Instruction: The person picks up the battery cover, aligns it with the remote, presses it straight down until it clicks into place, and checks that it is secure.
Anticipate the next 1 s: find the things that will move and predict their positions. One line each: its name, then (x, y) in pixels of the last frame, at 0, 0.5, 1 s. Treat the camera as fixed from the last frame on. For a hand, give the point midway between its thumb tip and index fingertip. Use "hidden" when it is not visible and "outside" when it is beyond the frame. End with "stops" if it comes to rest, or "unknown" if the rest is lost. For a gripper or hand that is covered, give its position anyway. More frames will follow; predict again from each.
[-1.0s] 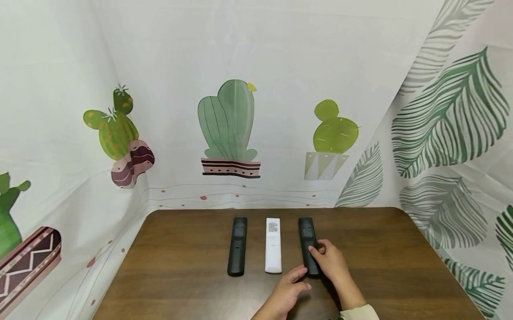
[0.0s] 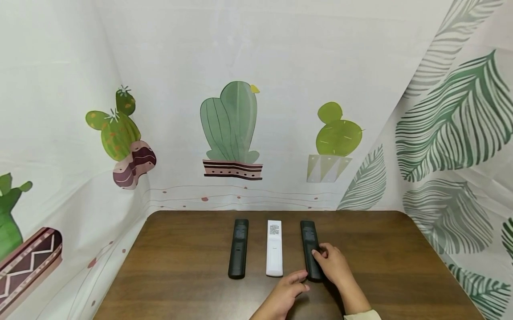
left hand: (312, 282) (308, 277) (297, 262)
right hand: (319, 250) (322, 240) (317, 238)

